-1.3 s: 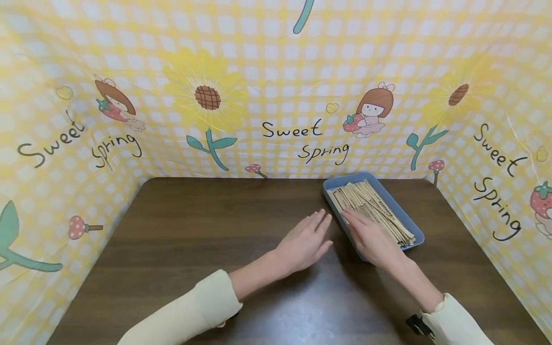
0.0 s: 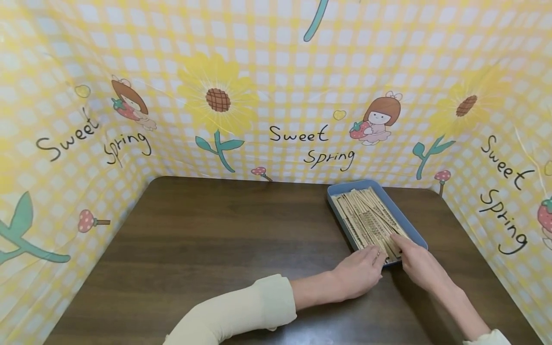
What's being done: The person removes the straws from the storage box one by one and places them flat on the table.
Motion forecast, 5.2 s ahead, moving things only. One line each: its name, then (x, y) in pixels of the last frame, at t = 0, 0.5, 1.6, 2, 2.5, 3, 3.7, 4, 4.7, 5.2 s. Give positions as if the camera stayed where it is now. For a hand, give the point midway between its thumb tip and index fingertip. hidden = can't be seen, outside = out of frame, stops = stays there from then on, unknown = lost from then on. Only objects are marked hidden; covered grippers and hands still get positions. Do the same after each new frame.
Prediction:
blue plastic storage tray: (376, 222) (377, 221) (375, 221) (374, 221) (371, 222) (363, 223) (351, 224) (342, 225) (327, 229) (317, 233)
left hand: (372, 262) (372, 261) (371, 257) (368, 256) (361, 257) (350, 257) (331, 257) (322, 258) (303, 265) (291, 270)
right hand: (385, 240) (397, 246) (401, 250) (399, 252) (394, 254) (384, 256) (368, 258) (360, 260) (340, 266) (331, 271)

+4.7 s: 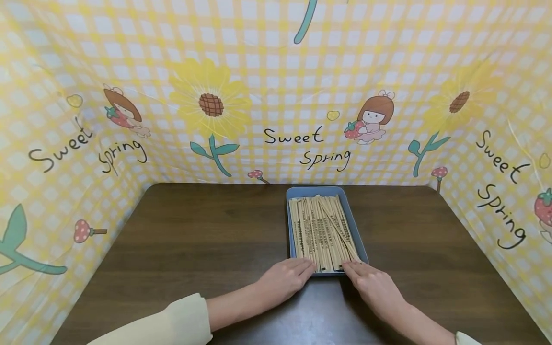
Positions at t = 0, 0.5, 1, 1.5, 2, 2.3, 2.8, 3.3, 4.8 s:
blue plastic storage tray: (324, 230) (315, 234) (307, 237) (303, 238) stops
left hand: (301, 267) (290, 273) (281, 278) (275, 280) stops
right hand: (339, 268) (330, 272) (321, 276) (315, 279) (316, 279) (311, 279) (312, 245) (309, 237) (302, 239)

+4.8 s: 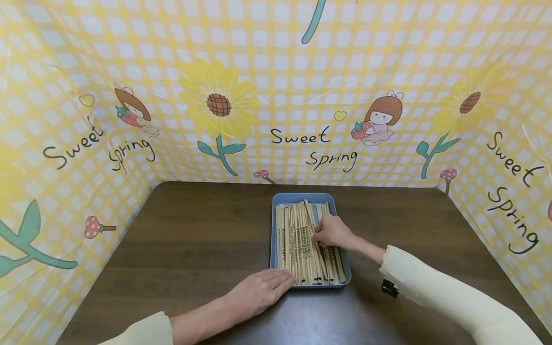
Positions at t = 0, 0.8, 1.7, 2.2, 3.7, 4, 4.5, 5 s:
brown paper-wrapped straw: (317, 240) (324, 238) (351, 237) (368, 245) (381, 246) (381, 245) (381, 244) (379, 236)
right hand: (308, 239) (317, 235) (340, 234) (355, 241) (371, 246) (372, 246) (364, 239) (347, 228)

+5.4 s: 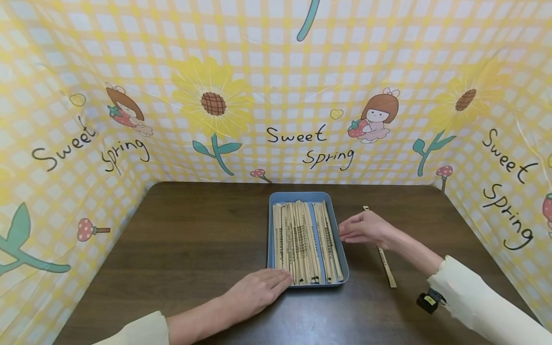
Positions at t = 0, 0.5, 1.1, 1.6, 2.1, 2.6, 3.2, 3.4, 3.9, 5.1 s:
brown paper-wrapped straw: hidden hidden hidden hidden hidden (311, 240) (309, 240) (310, 239) (319, 235) (368, 235)
right hand: (331, 227) (319, 233) (313, 237) (307, 236) (304, 235) (303, 236) (302, 237) (302, 237) (311, 230) (355, 231)

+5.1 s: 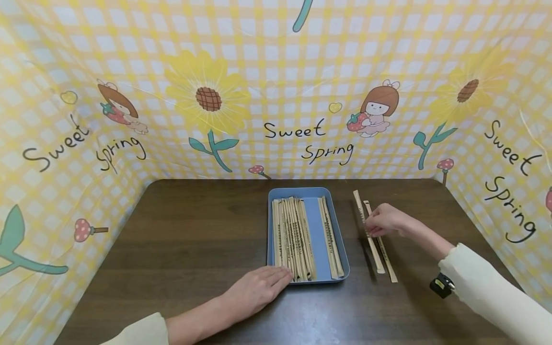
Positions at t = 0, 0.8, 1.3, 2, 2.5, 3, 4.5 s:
brown paper-wrapped straw: (368, 231) (380, 237) (384, 237) (381, 236) (377, 235) stops
right hand: (355, 227) (371, 233) (374, 235) (372, 234) (372, 235) (373, 231) (320, 219)

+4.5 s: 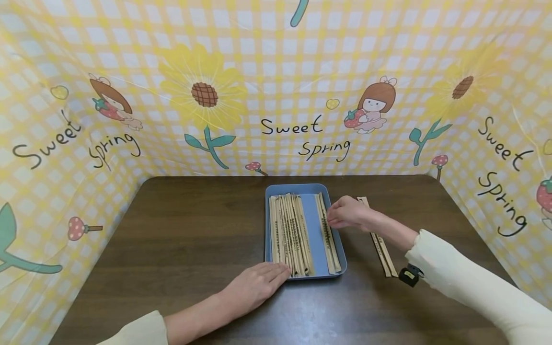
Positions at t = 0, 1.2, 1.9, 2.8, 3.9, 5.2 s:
brown paper-wrapped straw: (329, 233) (319, 233) (311, 234) (307, 233) (324, 224) (377, 229)
right hand: (317, 215) (308, 220) (300, 227) (297, 228) (313, 214) (365, 219)

